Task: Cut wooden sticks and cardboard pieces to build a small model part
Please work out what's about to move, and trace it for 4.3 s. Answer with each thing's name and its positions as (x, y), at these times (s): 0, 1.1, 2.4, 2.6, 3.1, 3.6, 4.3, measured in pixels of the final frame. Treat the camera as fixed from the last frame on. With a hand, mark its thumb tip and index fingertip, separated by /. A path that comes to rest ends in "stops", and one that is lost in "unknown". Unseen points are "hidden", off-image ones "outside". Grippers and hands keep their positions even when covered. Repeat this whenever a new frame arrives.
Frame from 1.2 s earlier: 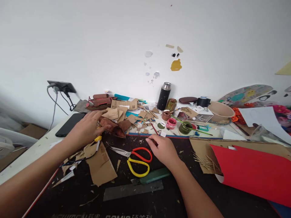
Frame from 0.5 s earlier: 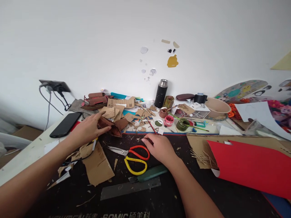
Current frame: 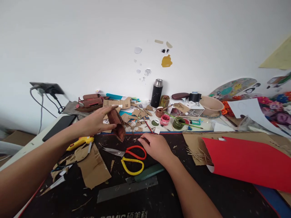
brown boat-shaped cardboard model: (116, 124) (137, 120) (139, 113) stops
small brown painted cardboard piece: (118, 124) (118, 124) (118, 124) (119, 122) (134, 124) (143, 129) (143, 125)
left hand: (118, 125)/(118, 106) (135, 121)/(144, 107) (118, 129)/(120, 117) (118, 127)/(120, 116) (131, 132)/(137, 115) (136, 135)/(147, 122) (137, 122)/(132, 131)
right hand: (139, 139)/(140, 140) (138, 142)/(141, 141) (138, 143)/(140, 142) (138, 143)/(139, 142) (145, 129)/(144, 132) (150, 127)/(149, 130) (152, 124)/(152, 129)

